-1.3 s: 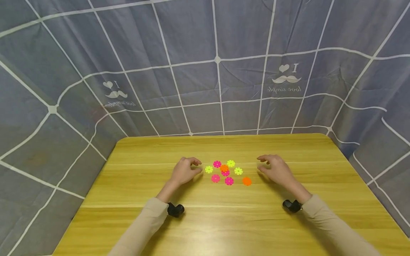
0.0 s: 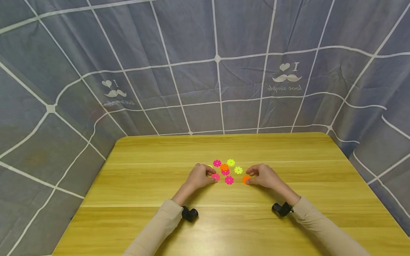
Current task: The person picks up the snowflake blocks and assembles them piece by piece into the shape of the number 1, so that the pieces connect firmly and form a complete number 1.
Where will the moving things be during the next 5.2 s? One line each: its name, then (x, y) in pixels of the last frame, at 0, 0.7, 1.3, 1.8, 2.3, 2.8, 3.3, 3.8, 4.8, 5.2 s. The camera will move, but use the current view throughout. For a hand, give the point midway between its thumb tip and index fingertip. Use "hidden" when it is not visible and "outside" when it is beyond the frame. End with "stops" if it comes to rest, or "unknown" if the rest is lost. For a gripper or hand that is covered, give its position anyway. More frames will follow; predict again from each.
light pink snowflake block: (216, 177) (216, 177) (216, 177) (218, 174) (221, 171) (222, 170) (223, 171) (223, 171) (222, 169) (217, 168)
orange snowflake block: (246, 179) (246, 179) (247, 179) (243, 173) (235, 167) (229, 167) (228, 167) (227, 168) (226, 165) (223, 164)
left hand: (215, 178) (215, 177) (215, 176) (215, 175) (217, 172) (220, 170) (220, 170) (220, 171) (221, 167) (221, 167)
right hand: (244, 179) (245, 181) (245, 180) (242, 173) (233, 167) (228, 166) (228, 167) (228, 169) (227, 162) (225, 163)

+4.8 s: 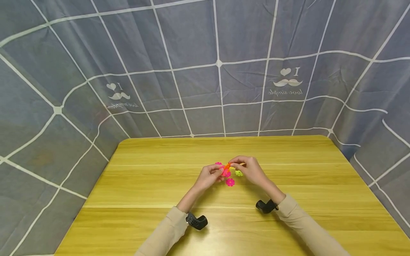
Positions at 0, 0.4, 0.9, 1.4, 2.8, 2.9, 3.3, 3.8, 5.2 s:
light pink snowflake block: (224, 171) (219, 170) (214, 170) (211, 171) (213, 176) (214, 176) hidden hidden hidden
orange snowflake block: (227, 167) (224, 166) (220, 168) (216, 169) (217, 169) (217, 169) (218, 169) stops
yellow snowflake block: (239, 173) (239, 173) (239, 173) (239, 173) (240, 172) (240, 170) (237, 167) (233, 163) (227, 163)
right hand: (228, 164) (226, 165) (225, 166) (234, 169) (239, 171) (239, 170) (237, 166) (232, 162) (225, 162)

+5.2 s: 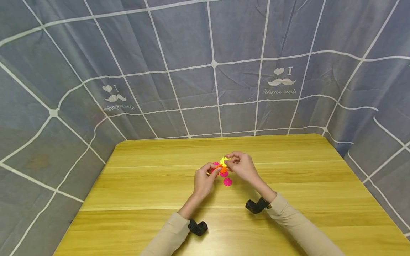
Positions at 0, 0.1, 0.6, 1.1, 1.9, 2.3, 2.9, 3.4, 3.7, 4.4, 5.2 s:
orange snowflake block: (218, 166) (218, 166) (218, 167) (217, 168) (218, 168) (215, 169) (207, 169) stops
yellow snowflake block: (224, 161) (224, 161) (223, 162) (222, 162) (224, 165) (222, 168) (215, 166) (212, 166) (212, 167) (213, 167) (215, 168)
magenta snowflake block: (227, 182) (227, 182) (227, 182) (227, 182) (227, 182) (227, 182) (227, 182) (227, 181) (227, 181) (229, 182) (228, 173)
right hand: (223, 161) (223, 161) (222, 161) (223, 160) (224, 161) (223, 162) (226, 174) (224, 180) (224, 181) (226, 184) (228, 174)

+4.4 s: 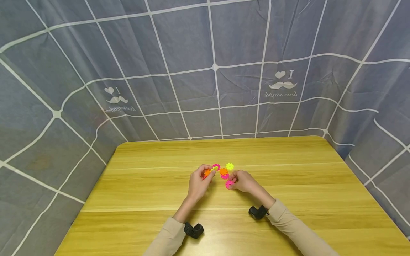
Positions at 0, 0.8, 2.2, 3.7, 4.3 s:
magenta snowflake block: (230, 183) (229, 175) (227, 165) stops
right hand: (227, 186) (229, 176) (225, 163) stops

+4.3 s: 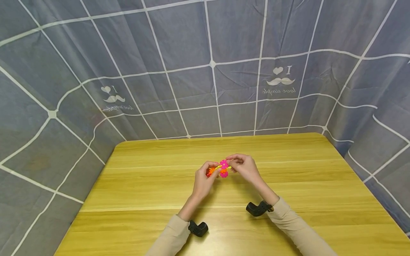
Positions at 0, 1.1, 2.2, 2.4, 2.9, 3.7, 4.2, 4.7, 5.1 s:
yellow snowflake block: (218, 167) (208, 168) (207, 168) (207, 168) (207, 169) (208, 170) (209, 171) stops
magenta snowflake block: (224, 164) (215, 164) (214, 163) (214, 164) (214, 165) (215, 165) stops
orange snowflake block: (224, 170) (224, 170) (222, 170) (223, 169) (225, 170) (226, 162) stops
right hand: (225, 161) (224, 164) (220, 171) (221, 171) (224, 169) (224, 161) (223, 158) stops

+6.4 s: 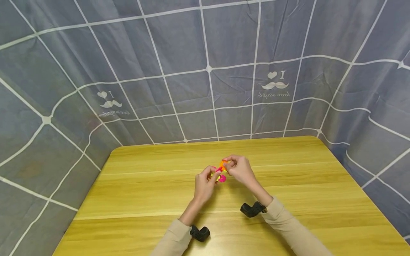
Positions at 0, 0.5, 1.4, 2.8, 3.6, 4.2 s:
magenta snowflake block: (219, 169) (217, 169) (214, 168) (210, 169) (196, 168) (197, 167)
orange snowflake block: (223, 164) (221, 164) (219, 164) (215, 166) (199, 164) (201, 163)
left hand: (218, 173) (217, 172) (216, 168) (211, 169) (200, 166) (201, 166)

